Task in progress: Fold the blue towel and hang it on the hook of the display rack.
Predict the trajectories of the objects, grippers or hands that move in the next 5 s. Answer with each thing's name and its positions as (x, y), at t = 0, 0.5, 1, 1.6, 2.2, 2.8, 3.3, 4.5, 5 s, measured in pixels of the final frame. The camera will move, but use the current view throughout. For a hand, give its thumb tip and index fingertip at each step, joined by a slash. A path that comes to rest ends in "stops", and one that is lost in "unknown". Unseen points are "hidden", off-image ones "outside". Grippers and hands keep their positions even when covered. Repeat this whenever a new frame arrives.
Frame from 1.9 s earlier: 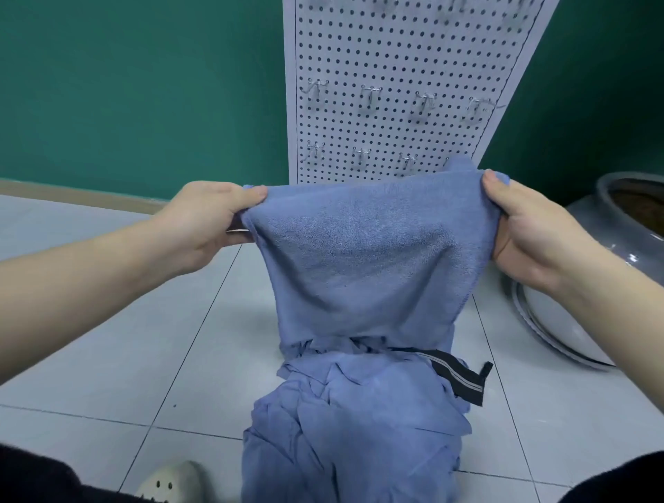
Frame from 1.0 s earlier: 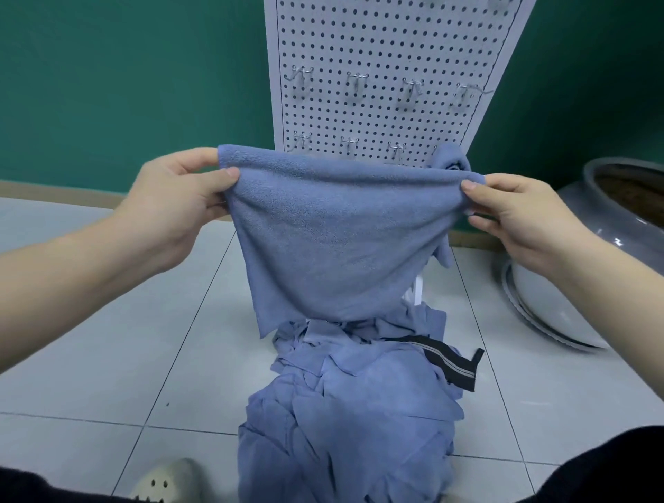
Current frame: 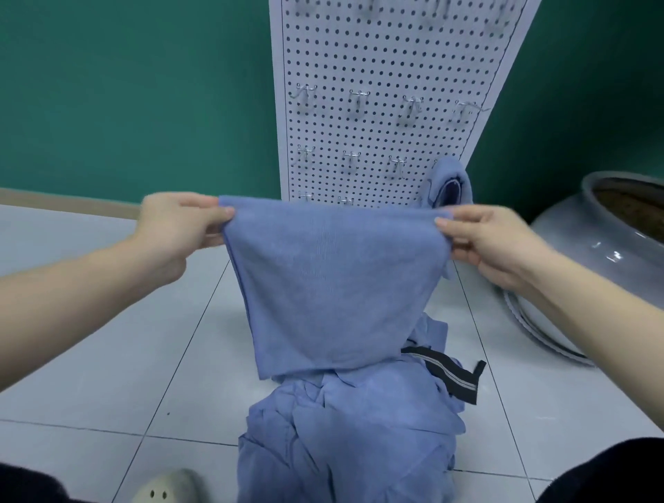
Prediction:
blue towel: (334, 282) (327, 277) (334, 314) (334, 301) (358, 280) (312, 265) (323, 272) (338, 269) (374, 242)
left hand: (232, 214)/(229, 210) (282, 196)/(280, 200) (351, 229)/(345, 232) (353, 245)/(361, 210) (319, 234)/(302, 242) (311, 179)/(305, 177) (323, 227)/(316, 205) (377, 217)/(324, 201) (392, 278)/(392, 259)
right hand: (436, 225)/(433, 218) (393, 224)/(395, 225) (364, 235)/(353, 241) (374, 221)/(349, 227) (411, 203)/(401, 219) (372, 206)/(355, 221) (371, 213)/(353, 219) (365, 193)/(348, 210) (411, 147)/(385, 151)

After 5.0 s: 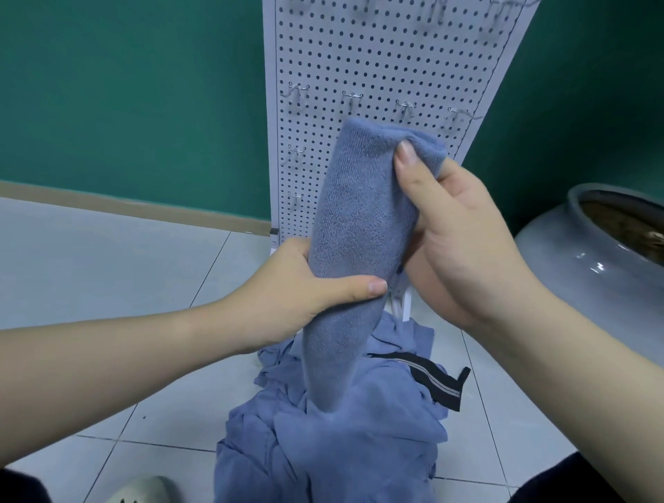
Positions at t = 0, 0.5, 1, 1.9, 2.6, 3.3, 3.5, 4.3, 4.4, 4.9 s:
blue towel: (358, 249) (455, 222) (452, 232) (340, 263) (316, 257) (376, 239) (376, 204) (390, 192) (388, 194) (393, 191)
left hand: (376, 286)/(376, 266) (342, 379)/(348, 371) (383, 314)/(378, 267) (350, 232)/(347, 237) (321, 236)/(331, 227) (356, 244)/(354, 244) (350, 204)/(344, 205) (370, 178)/(376, 184) (366, 187)/(372, 193) (380, 227)/(386, 226)
right hand: (399, 152)/(371, 155) (517, 109)/(487, 107) (484, 150)/(452, 147) (427, 218)/(427, 238) (371, 251)/(353, 187) (378, 236)/(397, 248) (386, 197)/(395, 206) (409, 185)/(399, 168) (403, 190)/(396, 167) (385, 203)/(385, 198)

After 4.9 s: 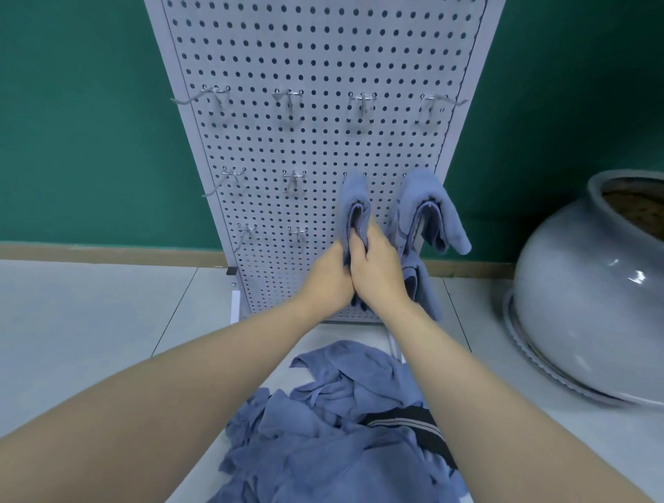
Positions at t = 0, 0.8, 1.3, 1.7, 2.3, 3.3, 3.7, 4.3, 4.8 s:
blue towel with Yoga Fitness print: hidden outside (349, 501) (346, 440) (284, 422) (222, 411) (244, 424) (247, 427) (233, 413)
left hand: (352, 260)/(359, 258) (294, 440)/(303, 397) (299, 421)/(282, 436) (293, 296)/(284, 315) (163, 165)/(170, 188) (94, 297)/(106, 291) (135, 330)/(121, 347) (162, 310)/(226, 328) (136, 284)/(184, 290)
right hand: (353, 229)/(355, 221) (353, 465)/(343, 439) (355, 399)/(367, 409) (347, 309)/(330, 318) (359, 452)/(319, 407) (255, 444)/(241, 408) (273, 346)/(244, 318) (259, 364)/(229, 323) (292, 310)/(260, 296)

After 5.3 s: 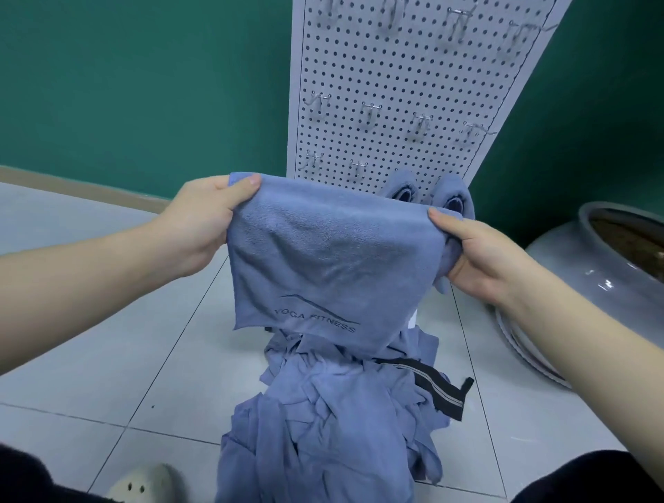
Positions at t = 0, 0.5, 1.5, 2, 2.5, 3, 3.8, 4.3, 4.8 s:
blue towel with Yoga Fitness print: (337, 259) (329, 261) (351, 251) (338, 259) (337, 287) (344, 294) (326, 314) (335, 308) (325, 310)
left hand: (256, 180)/(272, 193) (253, 180)/(266, 191) (261, 185)/(268, 191) (252, 190)/(224, 179) (257, 227)/(240, 236) (317, 217)/(308, 240) (338, 239)/(338, 250) (336, 249)/(352, 244) (356, 257)/(341, 245)
right hand: (427, 212)/(410, 212) (433, 231)/(430, 238) (484, 190)/(474, 205) (453, 210)/(457, 204) (436, 240)/(431, 241) (398, 229)/(382, 232) (354, 240)/(332, 248) (360, 237)/(338, 245) (364, 234)/(343, 244)

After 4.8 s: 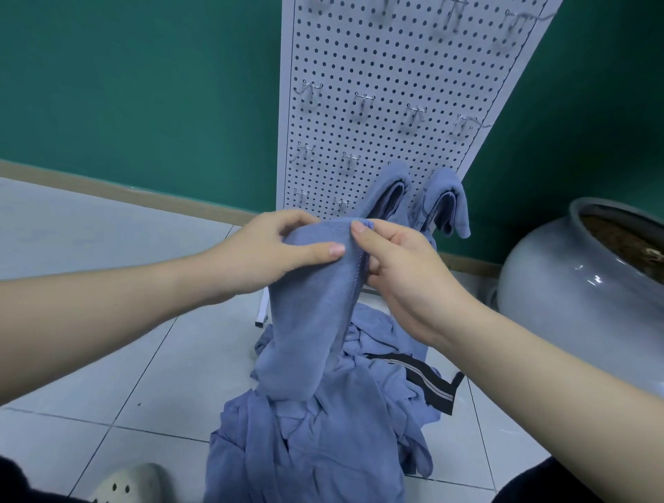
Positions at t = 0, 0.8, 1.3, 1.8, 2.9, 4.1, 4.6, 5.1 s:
blue towel with Yoga Fitness print: (314, 306) (349, 268) (331, 254) (316, 273) (354, 235) (385, 206) (404, 222) (374, 262)
left hand: (347, 251)/(332, 239) (316, 195)/(299, 200) (302, 190)/(315, 192) (329, 225)/(321, 210) (344, 228)/(352, 192) (349, 290)/(348, 277) (329, 343)/(336, 322) (370, 281)/(373, 274)
right hand: (355, 228)/(333, 238) (396, 164)/(388, 209) (388, 201)/(361, 209) (375, 202)/(345, 209) (395, 183)/(364, 185) (444, 122)/(413, 123) (480, 146)/(442, 147) (441, 186)/(417, 193)

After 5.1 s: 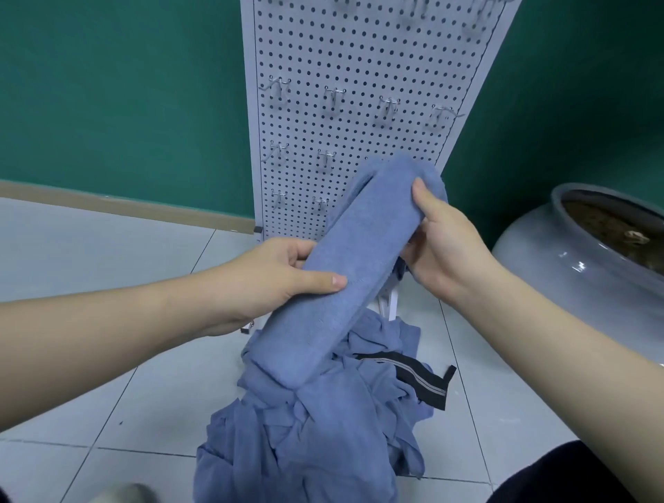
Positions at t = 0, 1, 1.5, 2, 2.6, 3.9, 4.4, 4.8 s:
blue towel with Yoga Fitness print: (348, 264) (275, 276) (276, 275) (322, 270) (343, 251) (325, 173) stops
left hand: (341, 285)/(346, 276) (282, 239)/(294, 233) (289, 233)/(300, 221) (313, 266)/(311, 247) (327, 235)/(314, 220) (301, 163)/(312, 163) (303, 182)/(313, 168) (305, 188)/(312, 183)
right hand: (412, 180)/(389, 188) (298, 285)/(313, 199) (318, 260)/(312, 196) (351, 250)/(342, 256) (356, 227)/(363, 245) (350, 174)/(342, 167) (345, 194)/(340, 185) (336, 193)/(334, 184)

